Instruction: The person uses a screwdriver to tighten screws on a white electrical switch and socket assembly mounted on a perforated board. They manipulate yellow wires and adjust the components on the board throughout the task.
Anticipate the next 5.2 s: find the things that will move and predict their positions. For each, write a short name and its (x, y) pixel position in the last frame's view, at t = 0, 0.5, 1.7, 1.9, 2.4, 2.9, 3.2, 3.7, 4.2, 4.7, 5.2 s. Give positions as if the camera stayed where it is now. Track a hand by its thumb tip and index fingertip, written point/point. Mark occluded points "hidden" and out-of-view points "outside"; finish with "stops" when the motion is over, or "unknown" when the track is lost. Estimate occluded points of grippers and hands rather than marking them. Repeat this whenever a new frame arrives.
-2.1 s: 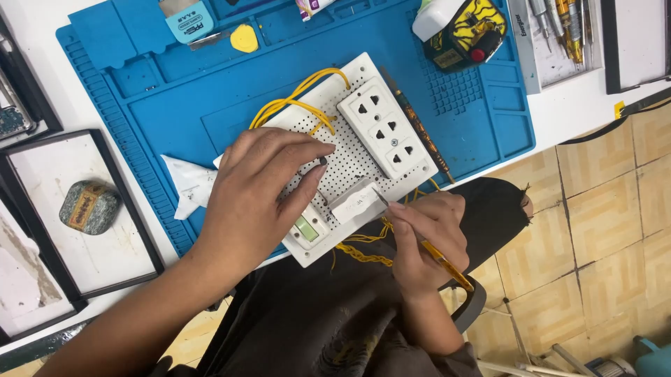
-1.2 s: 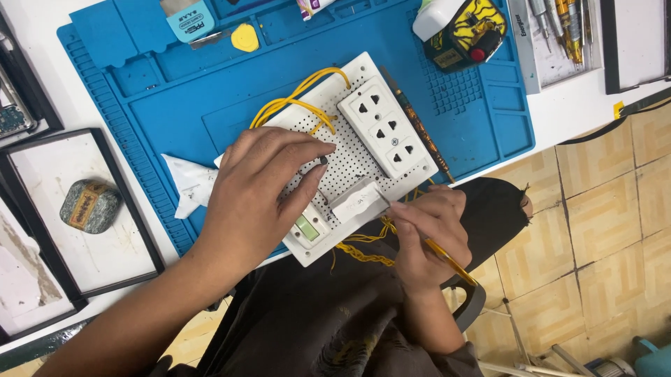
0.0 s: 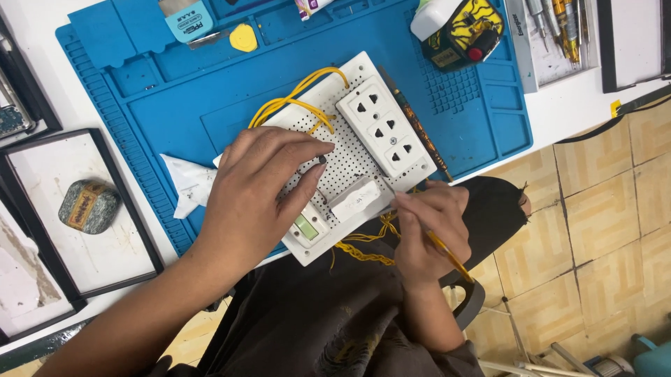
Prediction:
yellow-handled precision tool with metal tip: (430, 236) (427, 236) (419, 242) (417, 243) (423, 241) (424, 241) (418, 247) (427, 251) (442, 262) (403, 263) (385, 266)
left hand: (321, 170)/(326, 148) (320, 172)/(326, 148) (322, 172)/(327, 149) (322, 172)/(326, 149) (323, 172)/(326, 149) (322, 172)/(325, 148) (323, 174)/(326, 149) (323, 176)/(329, 150) (324, 180)/(325, 160) (321, 201)/(320, 150) (343, 235)/(323, 147)
right hand: (405, 203)/(402, 197) (404, 208)/(399, 203) (393, 218)/(388, 212) (390, 217)/(385, 214) (399, 212)/(395, 209) (405, 211)/(397, 206) (396, 222)/(389, 219) (402, 227)/(396, 216) (423, 219)/(415, 219) (373, 232)/(378, 228) (359, 238)/(358, 231)

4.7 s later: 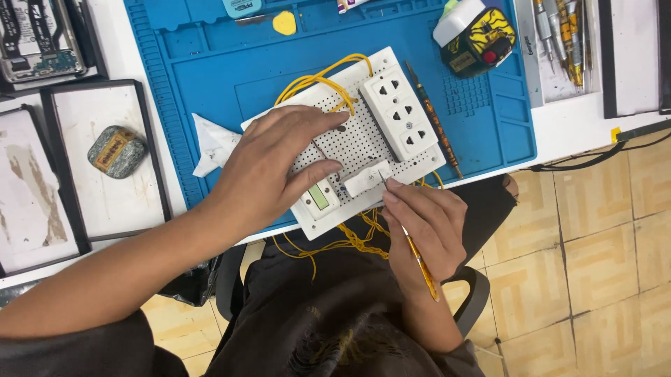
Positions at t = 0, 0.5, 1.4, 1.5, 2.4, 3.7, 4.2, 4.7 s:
yellow-handled precision tool with metal tip: (408, 237) (391, 236) (392, 235) (399, 236) (384, 241) (380, 241) (383, 244) (389, 244)
left hand: (337, 168)/(343, 119) (352, 207)/(347, 115) (350, 204)/(353, 123) (353, 203)/(352, 123) (348, 218)/(348, 113) stops
right hand: (382, 205)/(388, 199) (369, 208)/(368, 200) (370, 207)/(366, 201) (380, 205)/(374, 198) (362, 216)/(357, 214) (356, 220)/(351, 213) (365, 216)/(355, 215) (371, 218)/(360, 214)

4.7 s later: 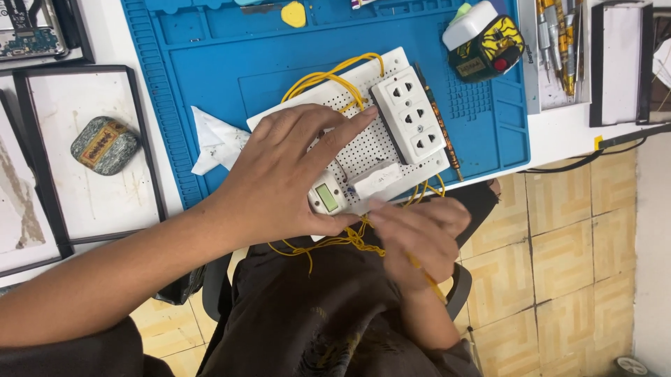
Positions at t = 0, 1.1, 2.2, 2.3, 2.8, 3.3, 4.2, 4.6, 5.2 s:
yellow-handled precision tool with metal tip: (404, 249) (412, 233) (414, 230) (405, 242) (419, 241) (421, 233) (441, 240) (430, 232) (427, 226)
right hand: (385, 223)/(373, 218) (390, 200)/(389, 198) (394, 194)/(394, 193) (385, 215)/(379, 208) (398, 204)/(397, 204) (404, 199)/(401, 196) (421, 206)/(417, 202) (413, 203)/(406, 196) (404, 198)/(404, 189)

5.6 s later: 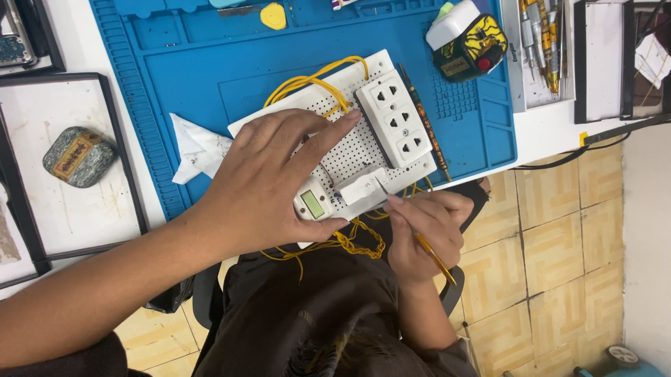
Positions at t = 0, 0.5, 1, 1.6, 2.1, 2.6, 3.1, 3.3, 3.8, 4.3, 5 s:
yellow-handled precision tool with metal tip: (416, 234) (418, 224) (427, 219) (426, 223) (452, 203) (448, 205) (442, 215) (448, 215) (435, 222) (421, 233) (408, 245)
right hand: (394, 205)/(394, 201) (398, 193)/(398, 191) (409, 191)/(403, 187) (406, 194)/(400, 186) (415, 178)/(402, 173) (418, 175)/(410, 175) (417, 185)/(407, 179) (425, 184)/(413, 177) (416, 191)/(405, 182) (388, 207)/(389, 188) (383, 209)/(380, 201)

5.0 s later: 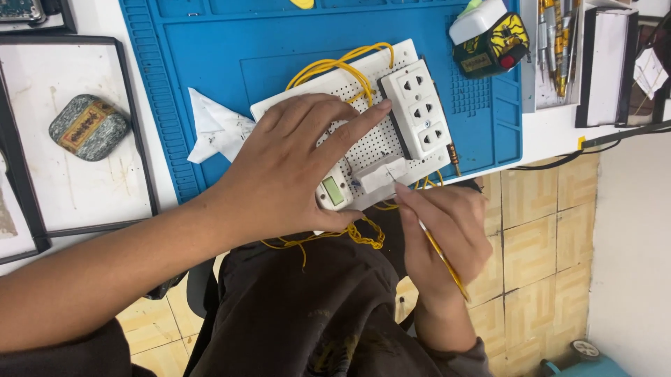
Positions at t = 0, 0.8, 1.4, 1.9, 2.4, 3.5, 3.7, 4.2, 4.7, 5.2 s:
yellow-handled precision tool with metal tip: (429, 236) (439, 231) (434, 227) (439, 222) (443, 219) (429, 226) (432, 226) (429, 226) (427, 223) (429, 220)
right hand: (405, 199)/(402, 191) (430, 202)/(418, 192) (421, 200)/(412, 191) (427, 189)/(420, 185) (434, 186)/(426, 181) (417, 194)/(410, 193) (416, 198)/(412, 192) (414, 203)/(411, 193) (412, 196)/(408, 189) (412, 191)/(410, 184)

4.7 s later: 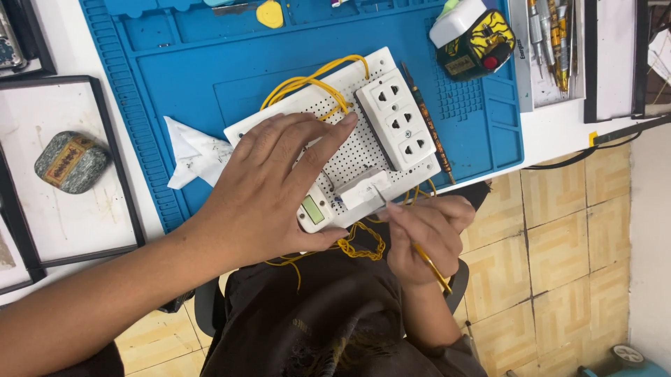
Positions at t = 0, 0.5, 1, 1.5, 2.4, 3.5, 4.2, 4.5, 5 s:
yellow-handled precision tool with metal tip: (413, 242) (415, 239) (420, 235) (420, 233) (427, 244) (424, 255) (411, 252) (418, 241) (428, 241)
left hand: (346, 232)/(346, 123) (343, 239)/(347, 123) (344, 236)/(346, 123) (343, 236)/(346, 123) (345, 238)/(346, 123) (344, 239)/(348, 122) (350, 239)/(359, 132) (350, 240)/(356, 129) (348, 241)/(354, 129)
right hand: (396, 213)/(391, 206) (396, 208)/(393, 201) (407, 208)/(397, 198) (404, 204)/(397, 198) (414, 214)/(406, 207) (429, 229)/(422, 227) (401, 239)/(391, 224) (408, 224)/(401, 212) (420, 225)/(407, 208)

